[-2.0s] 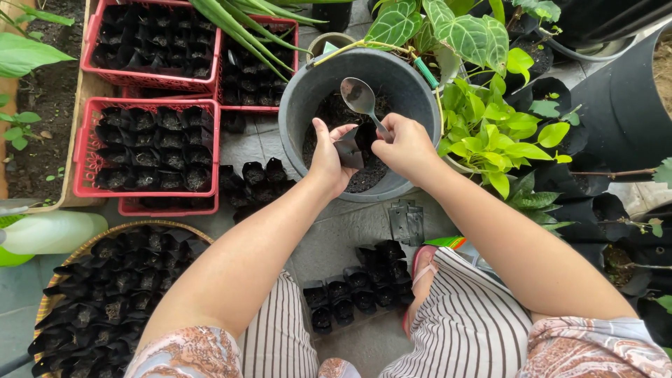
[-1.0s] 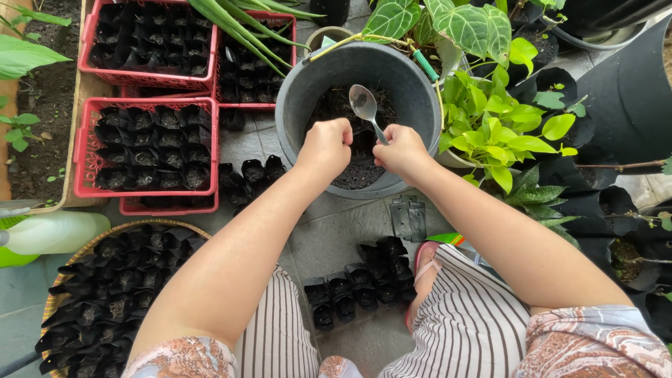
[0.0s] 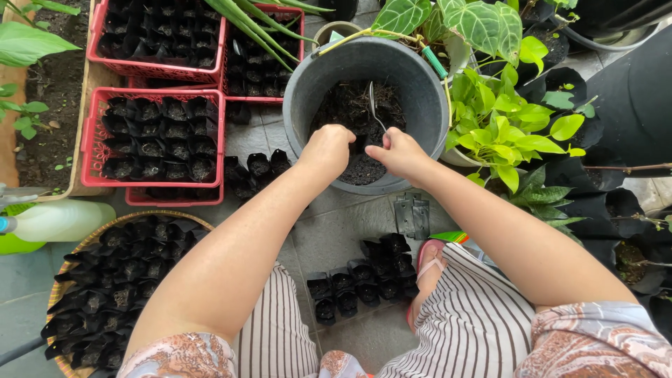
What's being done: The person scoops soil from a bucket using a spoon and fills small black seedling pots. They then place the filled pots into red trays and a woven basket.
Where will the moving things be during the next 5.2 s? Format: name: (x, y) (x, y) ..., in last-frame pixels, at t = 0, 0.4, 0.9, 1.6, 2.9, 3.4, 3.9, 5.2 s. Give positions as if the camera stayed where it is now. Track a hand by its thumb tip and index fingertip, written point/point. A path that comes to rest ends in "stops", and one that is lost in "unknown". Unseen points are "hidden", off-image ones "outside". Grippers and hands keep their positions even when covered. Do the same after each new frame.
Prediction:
metal spoon: (375, 111) (356, 82) (269, 112) (304, 217) (311, 226) (308, 255) (325, 233) (407, 128)
small black seedling pot: (358, 145) (347, 140) (270, 175) (304, 239) (307, 225) stops
small black seedling pot: (319, 287) (319, 287) (319, 287) (319, 287) (319, 287) (323, 292) (331, 288) (429, 266)
left hand: (341, 146)/(353, 141) (329, 140)/(343, 133) (250, 173)/(265, 165) (301, 245)/(307, 237) (302, 258)/(307, 253) (300, 304)/(314, 289) (291, 257)/(301, 252) (372, 167)/(402, 188)
right hand: (371, 151)/(385, 152) (365, 138)/(365, 130) (295, 166)/(297, 163) (322, 231)/(322, 229) (325, 253)/(332, 246) (323, 277)/(323, 274) (337, 265)/(339, 260) (423, 204)/(436, 187)

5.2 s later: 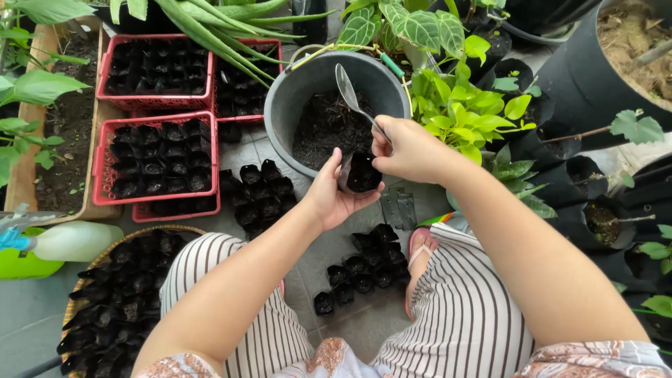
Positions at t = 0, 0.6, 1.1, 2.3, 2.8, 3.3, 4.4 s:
metal spoon: (356, 105) (374, 87) (402, 83) (377, 123) (376, 134) (380, 128) (367, 132)
small black seedling pot: (361, 173) (341, 142) (341, 114) (336, 103) (329, 101) (334, 104) (333, 106)
left hand: (338, 145)/(366, 162) (326, 130)/(350, 128) (330, 108)/(354, 106) (331, 119)/(350, 117) (323, 121)/(349, 119) (324, 121)/(349, 121) (325, 123)/(352, 124)
right hand: (378, 165)/(386, 149) (382, 103)/(378, 127) (376, 97)/(375, 92) (352, 120)/(356, 120) (350, 123)/(354, 125) (350, 121)/(355, 122) (346, 122)/(344, 121)

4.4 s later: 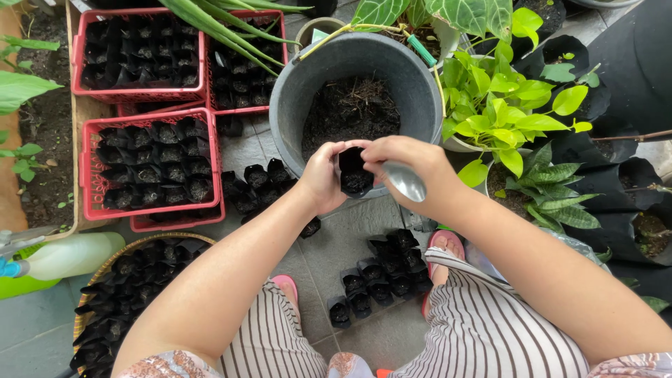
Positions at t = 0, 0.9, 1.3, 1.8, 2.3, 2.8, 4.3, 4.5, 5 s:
metal spoon: (397, 176) (403, 171) (410, 163) (396, 173) (391, 165) (405, 155) (403, 142) (403, 150) (392, 161)
small black seedling pot: (355, 172) (357, 184) (351, 166) (350, 165) (350, 162) (355, 153) (356, 166) (357, 171) (358, 182)
left hand: (341, 141)/(373, 138) (349, 145)/(375, 144) (334, 139)/(370, 134) (335, 140)/(370, 134) (336, 138)/(368, 134) (328, 139)/(356, 122) (334, 146)/(366, 135) (341, 148)/(375, 136) (351, 154)/(375, 151)
right hand: (369, 161)/(367, 163) (361, 181)/(364, 181) (363, 173)/(367, 168) (355, 173)/(353, 170) (365, 166)/(367, 170) (382, 152)/(382, 152) (370, 146)/(376, 149) (369, 145)/(375, 150) (361, 156)/(368, 161)

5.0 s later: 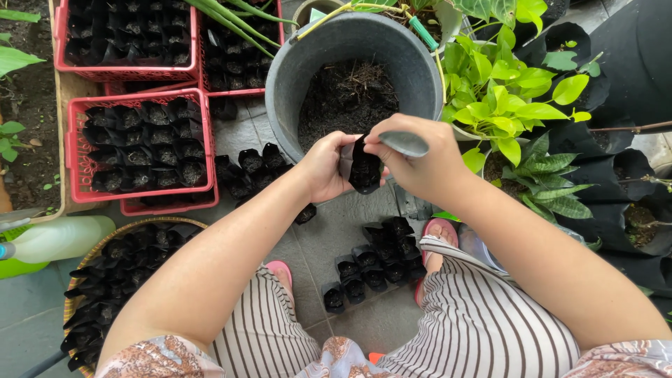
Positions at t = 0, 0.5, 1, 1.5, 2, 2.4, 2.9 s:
metal spoon: (399, 144) (405, 151) (408, 149) (398, 154) (438, 139) (390, 171) (402, 153)
small black seedling pot: (362, 167) (365, 173) (364, 171) (360, 173) (355, 150) stops
left hand: (355, 139)/(379, 137) (356, 139)/(373, 142) (351, 141)/(368, 144) (354, 145)/(370, 149) (331, 128)/(369, 118) stops
right hand: (368, 138)/(375, 143) (363, 146)/(371, 148) (365, 162)/(372, 161) (361, 169)/(362, 166) (385, 145)/(392, 142) (366, 164)/(361, 165) (377, 158)/(378, 162)

